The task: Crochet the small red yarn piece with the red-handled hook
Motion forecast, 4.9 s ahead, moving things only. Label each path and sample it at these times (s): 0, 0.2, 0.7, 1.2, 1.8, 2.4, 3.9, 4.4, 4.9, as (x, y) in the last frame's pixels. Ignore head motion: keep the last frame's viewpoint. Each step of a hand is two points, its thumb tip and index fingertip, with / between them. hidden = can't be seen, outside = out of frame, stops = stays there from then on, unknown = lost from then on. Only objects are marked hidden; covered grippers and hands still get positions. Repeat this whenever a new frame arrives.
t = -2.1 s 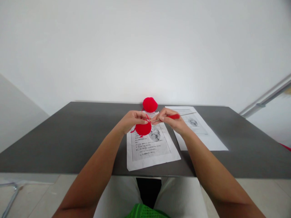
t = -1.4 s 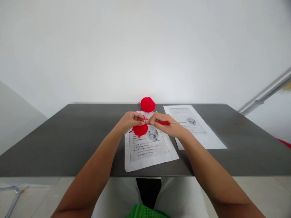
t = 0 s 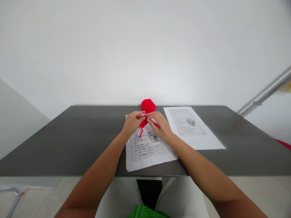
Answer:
small red crocheted piece: (143, 122) (142, 121) (142, 124) (140, 127) (141, 125) (143, 128) (139, 127) (133, 125) (131, 125)
red-handled crochet hook: (156, 125) (156, 123) (159, 120) (160, 125) (161, 121) (161, 122) (160, 125) (163, 119) (163, 119)
left hand: (144, 117)/(146, 113) (143, 117)/(145, 115) (143, 120)/(144, 120) (143, 123)/(142, 122) (144, 121)/(146, 118) (147, 122)/(149, 115) (146, 121)/(149, 116) (139, 120)/(144, 114) (137, 121)/(144, 120)

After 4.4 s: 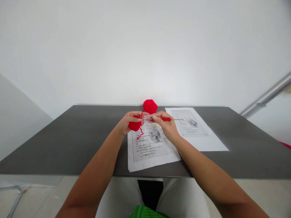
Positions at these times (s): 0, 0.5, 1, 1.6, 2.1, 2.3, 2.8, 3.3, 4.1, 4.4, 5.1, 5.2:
small red crocheted piece: (135, 125) (133, 125) (140, 123) (144, 123) (145, 123) (145, 124) (147, 125) (146, 126) (132, 113) stops
red-handled crochet hook: (165, 119) (165, 120) (168, 118) (165, 126) (167, 118) (167, 118) (166, 123) (165, 123) (157, 128) (156, 128) (148, 132) (148, 132)
left hand: (142, 120)/(147, 115) (140, 121)/(146, 120) (146, 121)/(145, 119) (151, 120)/(152, 112) (147, 117)/(149, 115) (148, 119)/(148, 114) (150, 120)/(149, 118) (150, 119)/(147, 120) (132, 107)/(130, 109) stops
right hand: (153, 117)/(152, 119) (153, 120)/(152, 120) (156, 116)/(155, 118) (152, 121)/(148, 120) (155, 115)/(153, 116) (155, 116)/(152, 116) (154, 120)/(151, 119) (152, 120)/(149, 119) (153, 126)/(149, 126) (154, 126)/(149, 124) (156, 124)/(154, 122) (156, 124)/(154, 123)

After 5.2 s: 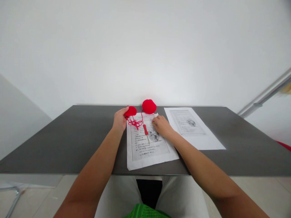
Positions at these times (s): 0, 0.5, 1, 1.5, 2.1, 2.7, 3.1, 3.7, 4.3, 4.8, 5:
small red crocheted piece: (130, 111) (128, 110) (129, 111) (136, 116) (144, 123) (146, 123) (147, 124) stops
left hand: (130, 107)/(129, 108) (126, 104)/(125, 106) (127, 105)/(126, 107) (137, 109)/(136, 111) (147, 117)/(145, 119) (148, 119)/(146, 119) (148, 120)/(147, 120) (149, 121)/(146, 121) (150, 121)/(148, 118) stops
right hand: (155, 123)/(152, 122) (154, 123)/(152, 122) (156, 123)/(153, 123) (154, 124)/(151, 124) (149, 122)/(150, 121) (150, 119)/(150, 119) (152, 119)/(150, 118) (152, 121)/(149, 121) (153, 121)/(152, 123) (152, 121)/(151, 124) (151, 120)/(151, 125)

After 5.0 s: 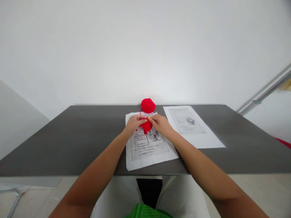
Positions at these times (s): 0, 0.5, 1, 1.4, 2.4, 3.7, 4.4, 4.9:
right hand: (150, 119)/(150, 124) (151, 114)/(149, 119) (151, 114)/(150, 113) (150, 115)/(151, 114) (149, 122)/(152, 120) (148, 121)/(149, 120) (148, 119)/(151, 117) (148, 117)/(151, 117)

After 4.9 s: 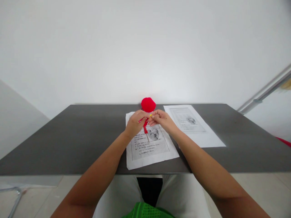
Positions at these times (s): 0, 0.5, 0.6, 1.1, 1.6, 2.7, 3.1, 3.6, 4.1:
left hand: (145, 117)/(150, 119) (145, 117)/(149, 117) (145, 117)/(149, 117) (145, 117)/(149, 117) (145, 117)/(150, 117) (144, 115)/(145, 115) (148, 115)/(146, 114) (148, 116)/(147, 117) (146, 112)/(144, 113)
right hand: (149, 116)/(152, 116) (149, 115)/(153, 116) (149, 115)/(153, 116) (150, 114)/(154, 115) (150, 112)/(152, 115) (150, 120)/(151, 121) (153, 116)/(154, 118) (150, 121)/(152, 123) (152, 119)/(154, 120)

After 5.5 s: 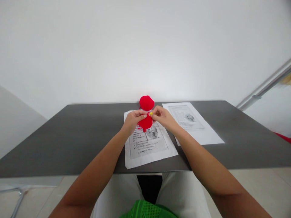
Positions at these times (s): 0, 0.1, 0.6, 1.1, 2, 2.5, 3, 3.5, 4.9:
right hand: (150, 115)/(153, 115) (150, 115)/(152, 114) (150, 113)/(152, 115) (149, 112)/(152, 113) (148, 112)/(149, 112) (148, 118)/(151, 115) (150, 121)/(152, 118) (149, 122)/(152, 119) (146, 116)/(151, 114)

